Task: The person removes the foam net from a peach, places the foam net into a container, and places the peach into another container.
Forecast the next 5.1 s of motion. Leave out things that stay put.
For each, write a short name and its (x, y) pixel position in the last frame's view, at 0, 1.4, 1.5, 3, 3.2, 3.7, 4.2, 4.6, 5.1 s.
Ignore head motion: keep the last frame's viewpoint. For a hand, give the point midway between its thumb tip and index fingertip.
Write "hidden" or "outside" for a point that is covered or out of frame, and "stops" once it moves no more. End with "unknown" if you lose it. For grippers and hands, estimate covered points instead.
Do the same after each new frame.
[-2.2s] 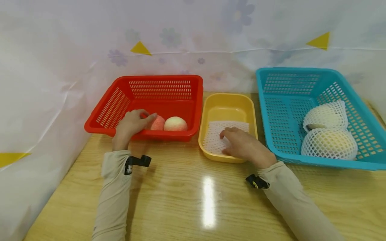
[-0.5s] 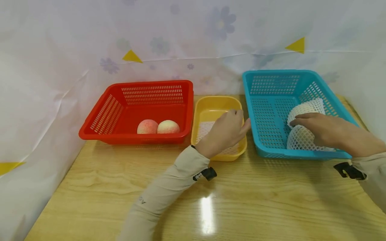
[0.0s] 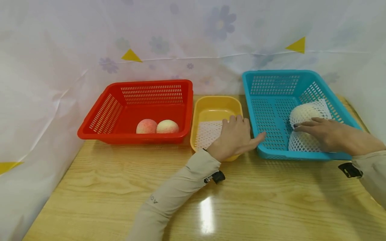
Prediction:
yellow peach: (306, 141) (304, 138) (303, 138) (283, 133) (283, 135) (286, 137) (282, 135) (282, 116) (285, 121)
white foam net: (303, 141) (297, 139) (296, 138) (275, 133) (273, 133) (276, 133) (273, 132) (270, 112) (273, 119)
left hand: (256, 130) (256, 132) (256, 132) (257, 134) (257, 134) (257, 135) (257, 135) (258, 132) (240, 124)
right hand: (312, 133) (303, 137) (303, 138) (289, 131) (290, 135) (293, 136) (288, 134) (289, 117) (290, 120)

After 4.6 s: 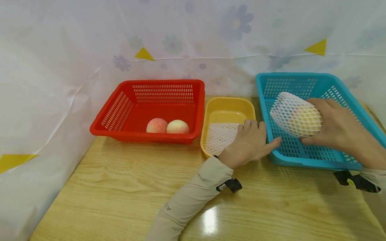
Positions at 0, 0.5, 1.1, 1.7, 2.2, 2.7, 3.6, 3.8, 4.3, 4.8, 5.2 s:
yellow peach: (306, 120) (307, 124) (269, 164) (246, 197) (241, 191) (241, 188) (244, 187) (243, 188) (244, 185) stops
white foam net: (296, 116) (297, 120) (258, 159) (238, 192) (234, 189) (236, 190) (238, 188) (239, 190) (240, 187) (240, 187) (245, 186)
left hand: (272, 136) (254, 126) (232, 155) (220, 184) (232, 189) (238, 190) (239, 188) (241, 189) (243, 186) (243, 189) (241, 186)
right hand: (306, 121) (308, 125) (267, 164) (246, 195) (240, 190) (242, 188) (250, 186) (249, 187) (253, 187) (255, 186) (261, 184)

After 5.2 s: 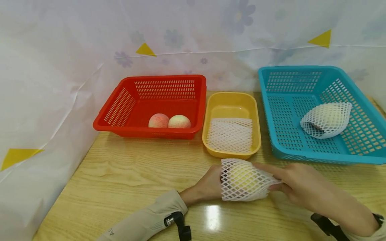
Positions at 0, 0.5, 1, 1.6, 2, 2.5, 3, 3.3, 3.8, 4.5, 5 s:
yellow peach: (244, 177) (241, 175) (244, 180) (244, 185) (243, 180) (244, 181) (233, 162) (218, 150) (180, 114) (150, 104) (137, 111)
white foam net: (246, 180) (254, 177) (251, 182) (248, 187) (251, 182) (253, 183) (246, 167) (244, 157) (230, 132) (224, 120) (222, 130)
left hand: (243, 180) (236, 177) (239, 184) (241, 189) (241, 181) (242, 180) (234, 163) (222, 151) (183, 113) (154, 102) (139, 109)
right hand: (263, 178) (273, 177) (258, 182) (257, 176) (260, 174) (256, 181) (249, 158) (249, 150) (243, 128) (239, 115) (234, 124)

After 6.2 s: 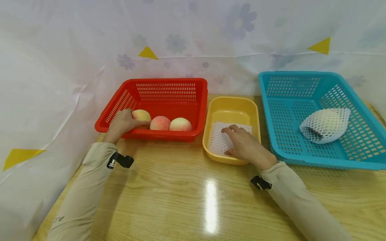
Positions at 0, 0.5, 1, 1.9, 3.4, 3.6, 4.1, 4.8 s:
pale peach with pink blush: (327, 123) (327, 123) (327, 123) (327, 123) (324, 123) (325, 127) (327, 129) (326, 134)
white foam net: (326, 125) (326, 125) (326, 125) (326, 125) (321, 125) (322, 129) (321, 132) (321, 134)
left hand: (143, 121) (144, 123) (145, 118) (182, 109) (275, 139) (275, 142) stops
right hand: (226, 142) (224, 141) (224, 140) (231, 135) (335, 127) (335, 125) (329, 124) (328, 129)

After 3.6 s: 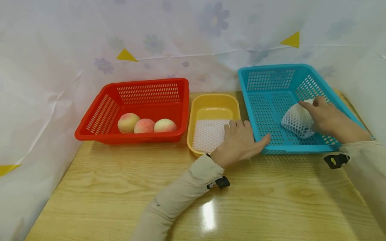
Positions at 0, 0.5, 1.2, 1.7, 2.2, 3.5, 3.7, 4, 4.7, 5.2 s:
pale peach with pink blush: (302, 117) (303, 119) (303, 123) (304, 126) (304, 127) (290, 116) (288, 119) (275, 127) (238, 174) (231, 188)
white foam net: (299, 119) (299, 122) (298, 124) (299, 126) (299, 127) (284, 117) (281, 118) (267, 127) (231, 173) (225, 185)
left hand: (258, 135) (258, 138) (259, 137) (258, 138) (259, 138) (259, 127) (255, 125) (247, 130) (219, 168) (220, 181)
right hand: (310, 114) (305, 113) (305, 118) (309, 125) (304, 128) (290, 118) (287, 120) (273, 129) (236, 173) (226, 184)

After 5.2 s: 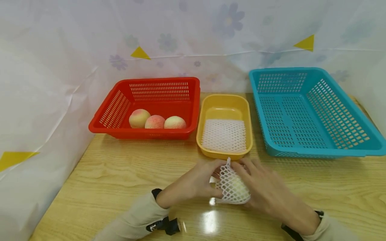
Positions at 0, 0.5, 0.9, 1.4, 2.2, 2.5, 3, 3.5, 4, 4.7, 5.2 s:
pale peach with pink blush: (239, 187) (238, 187) (246, 183) (240, 186) (238, 185) (232, 181) (225, 176) (226, 179) (229, 180) (224, 179) (214, 177)
white foam net: (233, 183) (232, 185) (241, 185) (243, 186) (243, 184) (243, 183) (242, 181) (246, 183) (240, 183) (239, 183) (241, 181)
left hand: (227, 180) (227, 182) (230, 184) (243, 188) (241, 188) (233, 183) (230, 177) (230, 179) (233, 182) (230, 179) (222, 179)
right hand: (234, 183) (236, 184) (257, 185) (252, 187) (258, 186) (260, 185) (264, 185) (253, 186) (241, 178) (249, 182) (256, 180)

